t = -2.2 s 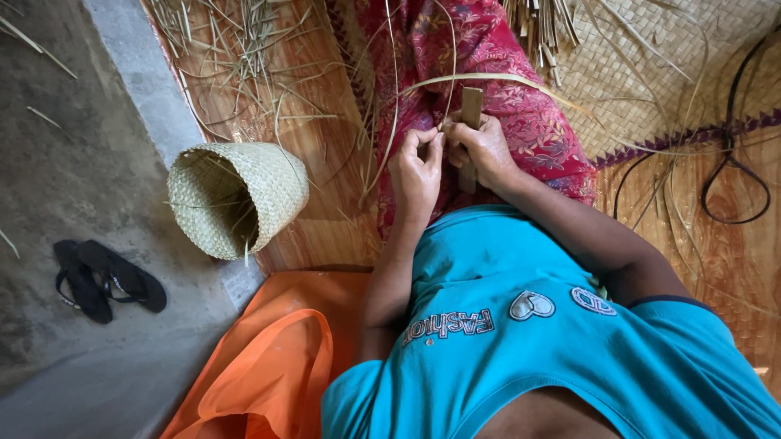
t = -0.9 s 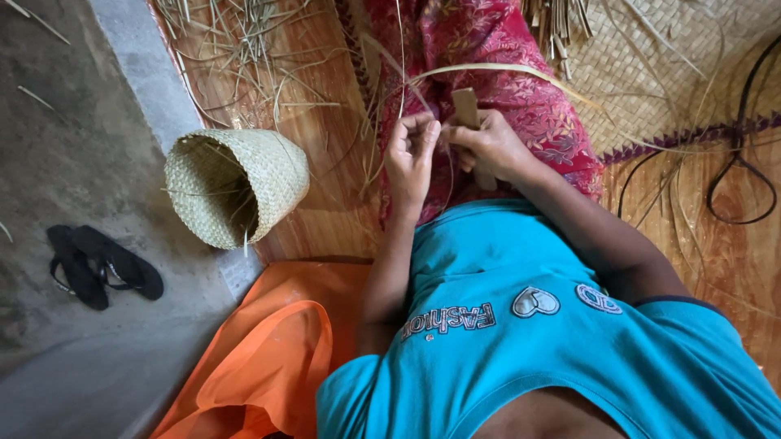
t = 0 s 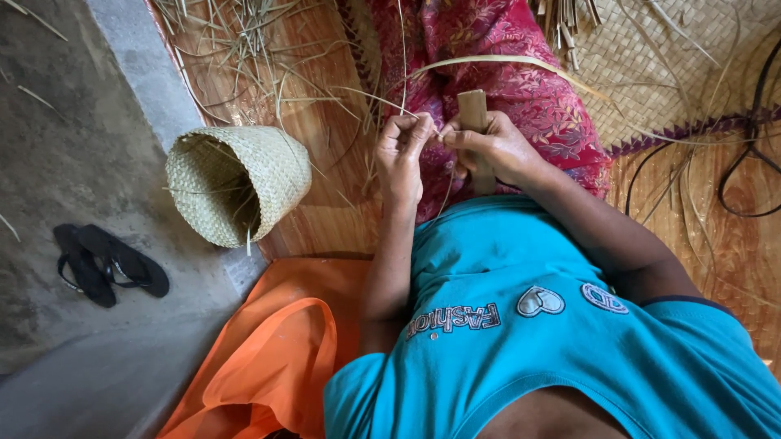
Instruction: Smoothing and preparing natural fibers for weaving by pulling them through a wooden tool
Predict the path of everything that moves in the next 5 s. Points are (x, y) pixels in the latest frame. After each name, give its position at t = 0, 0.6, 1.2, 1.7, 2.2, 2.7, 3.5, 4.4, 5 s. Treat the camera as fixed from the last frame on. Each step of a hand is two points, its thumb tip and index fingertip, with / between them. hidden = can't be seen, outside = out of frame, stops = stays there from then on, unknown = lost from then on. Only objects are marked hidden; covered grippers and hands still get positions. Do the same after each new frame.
flat wooden scraping tool: (477, 141) (485, 139) (488, 139) (488, 137) (504, 129) (503, 127) (499, 134) (495, 133) (556, 115)
long thin dried fiber strand: (408, 112) (409, 118) (411, 116) (418, 118) (444, 96) (404, 86) (385, 83) (428, 64) (368, 46)
left hand: (428, 119)/(425, 121) (431, 124)/(430, 131) (434, 125)/(436, 130) (449, 132)/(433, 110) (184, 113)/(137, 78) (417, 114)/(418, 109) (367, 64)/(365, 65) (447, 101)/(445, 100) (295, 22)/(297, 21)
right hand: (450, 139)/(455, 138) (455, 140)/(459, 135) (456, 139)/(462, 135) (458, 135)/(461, 136) (476, 114)/(478, 120) (472, 107)/(477, 112) (472, 127)/(473, 127) (465, 130)/(466, 128) (534, 96)/(537, 90)

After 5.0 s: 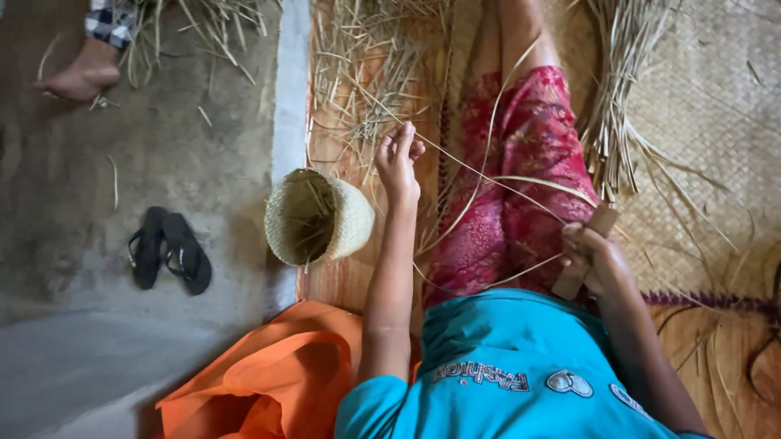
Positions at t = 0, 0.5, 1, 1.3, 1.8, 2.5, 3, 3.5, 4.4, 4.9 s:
flat wooden scraping tool: (586, 251) (611, 245) (626, 242) (660, 236) (558, 250) (562, 248) (569, 242) (552, 243) (565, 252) (554, 244)
long thin dried fiber strand: (451, 157) (455, 151) (462, 152) (446, 175) (500, 200) (531, 214) (543, 215) (507, 171) (509, 164) (487, 161)
left hand: (409, 127)/(408, 127) (387, 122)/(387, 118) (374, 121)/(376, 121) (360, 128)/(358, 124) (515, 209)/(503, 199) (530, 233)/(531, 232) (535, 237)/(532, 228) (523, 226)/(520, 228) (531, 240)/(530, 239) (528, 234)/(525, 239)
right hand: (569, 231)/(572, 227) (618, 221)/(610, 216) (637, 218)/(631, 216) (646, 211)/(653, 201) (529, 243)/(528, 229) (537, 233)/(538, 225) (543, 232)/(544, 229) (528, 241)/(528, 238) (535, 248)/(537, 245) (529, 252)/(541, 251)

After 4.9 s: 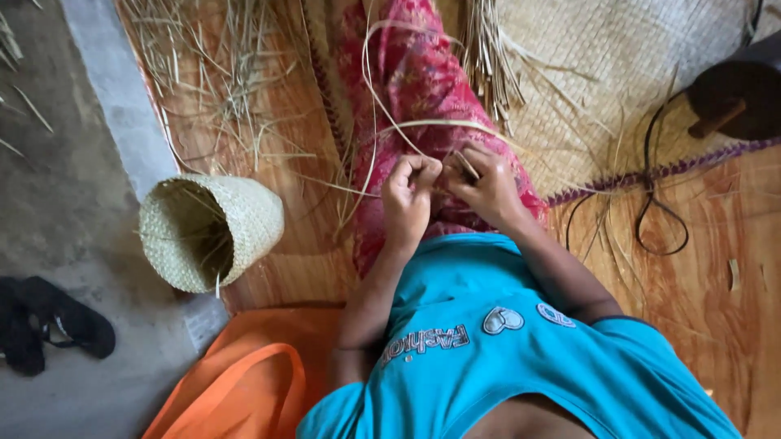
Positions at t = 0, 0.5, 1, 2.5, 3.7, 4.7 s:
flat wooden scraping tool: (467, 168) (489, 173) (538, 148) (511, 183) (525, 188) (495, 194)
long thin dried fiber strand: (376, 98) (376, 101) (369, 126) (395, 156) (451, 186) (435, 129)
left hand: (439, 166)/(438, 172) (449, 164)/(450, 156) (453, 180)/(449, 183) (460, 213)/(455, 223) (439, 185)/(436, 188) (457, 195)/(458, 189)
right hand: (446, 183)/(457, 179) (468, 182)/(475, 178) (529, 147)/(511, 142) (500, 162)/(506, 173) (498, 202)/(498, 196) (467, 201)/(467, 189)

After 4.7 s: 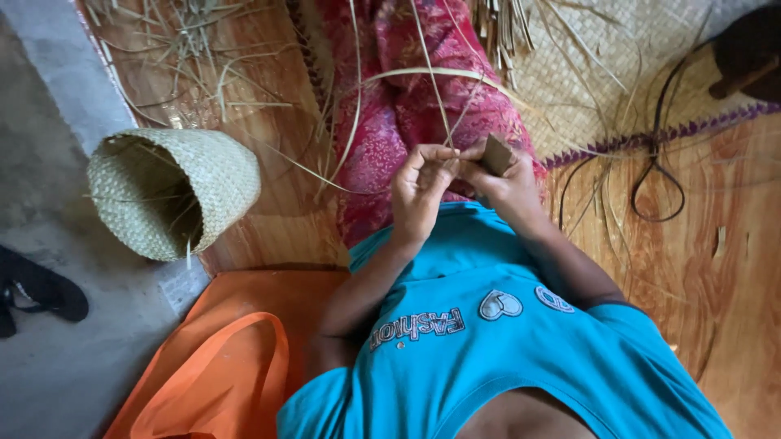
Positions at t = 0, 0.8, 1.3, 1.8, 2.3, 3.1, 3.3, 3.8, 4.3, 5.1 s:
flat wooden scraping tool: (494, 163) (477, 166) (487, 157) (489, 158) (485, 141) (484, 118) (482, 122) (468, 147) (468, 133) (519, 28)
long thin dried fiber strand: (433, 83) (404, 72) (462, 63) (478, 117) (460, 137) (445, 135) (448, 122) (454, 96) (449, 74) (433, 109)
left hand: (454, 164)/(455, 157) (425, 102)/(429, 102) (459, 140)/(456, 136) (455, 161)/(456, 160) (456, 174)/(455, 173) (430, 157)/(427, 150) (444, 145)/(443, 140) (433, 138)/(434, 137) (448, 159)/(445, 158) (428, 171)/(428, 171)
right hand: (463, 170)/(464, 156) (453, 170)/(451, 170) (463, 153)/(462, 151) (465, 147)/(464, 142) (466, 125)/(459, 120) (460, 98)/(455, 89) (462, 95)/(456, 89) (442, 128)/(437, 123) (448, 108)/(445, 105) (491, 36)/(509, 2)

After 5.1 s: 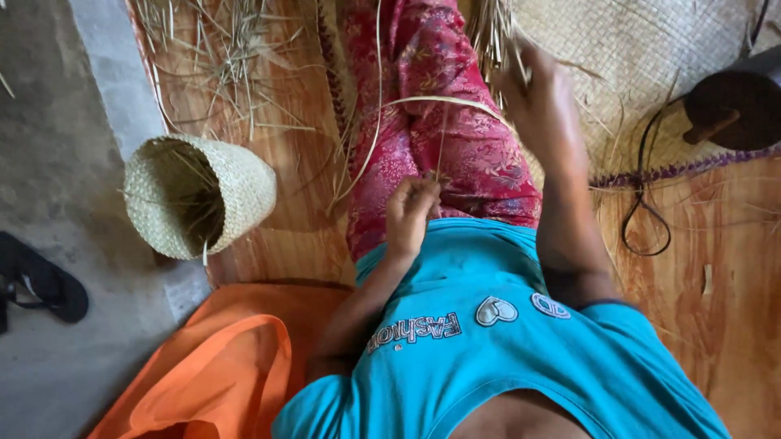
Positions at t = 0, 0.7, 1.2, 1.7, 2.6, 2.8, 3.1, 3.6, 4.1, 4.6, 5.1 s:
flat wooden scraping tool: (517, 71) (478, 161) (476, 169) (475, 166) (477, 164) (473, 152) (475, 165) (478, 173) (468, 158) (465, 173) (465, 165)
long thin dried fiber strand: (442, 137) (447, 131) (467, 107) (444, 100) (443, 88) (422, 75) (414, 74) (398, 64) (398, 60) (367, 68) (391, 64)
left hand: (436, 191)/(435, 191) (443, 182)/(446, 185) (445, 178)/(447, 179) (447, 174)/(447, 173) (460, 172)/(456, 175) (442, 168)/(443, 167) (440, 159)/(439, 160) (441, 156)/(444, 154) (441, 160)/(440, 154) (422, 146)/(425, 148) (433, 149)/(432, 146)
right hand: (494, 76)/(509, 50) (448, 174)/(450, 166) (451, 163)/(454, 157) (443, 158)/(448, 156) (451, 159)/(453, 154) (452, 163)/(450, 157) (449, 172)/(446, 165) (449, 166)/(447, 171) (448, 160)/(444, 153) (437, 165)/(434, 158) (441, 161)/(438, 150)

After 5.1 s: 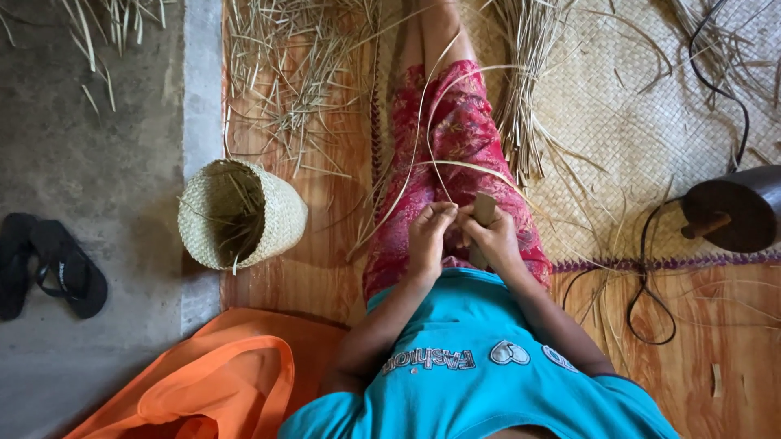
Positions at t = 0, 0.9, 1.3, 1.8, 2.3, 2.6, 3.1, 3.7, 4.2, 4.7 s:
flat wooden scraping tool: (481, 228) (480, 226) (528, 232) (598, 226) (610, 233) (599, 249) (581, 242) (532, 232) (527, 226) (527, 217)
long thin dried fiber strand: (430, 137) (419, 146) (432, 179) (438, 176) (468, 186) (453, 181) (543, 220) (451, 134) (432, 139) (434, 139)
left hand: (455, 209)/(454, 208) (433, 184)/(435, 183) (419, 166)/(422, 162) (394, 155)/(398, 153) (372, 150)/(372, 146) (327, 125)/(331, 125) (381, 135)/(366, 128) (504, 216)/(499, 217) (501, 216)/(497, 219) (496, 218)/(494, 222)
right hand: (461, 221)/(459, 212) (460, 235)/(459, 230) (509, 243)/(505, 236) (574, 232)/(577, 231) (591, 232)/(592, 236) (577, 242)/(575, 239) (555, 232)/(557, 225) (508, 227)/(509, 218) (503, 225)/(500, 220) (504, 217)/(506, 216)

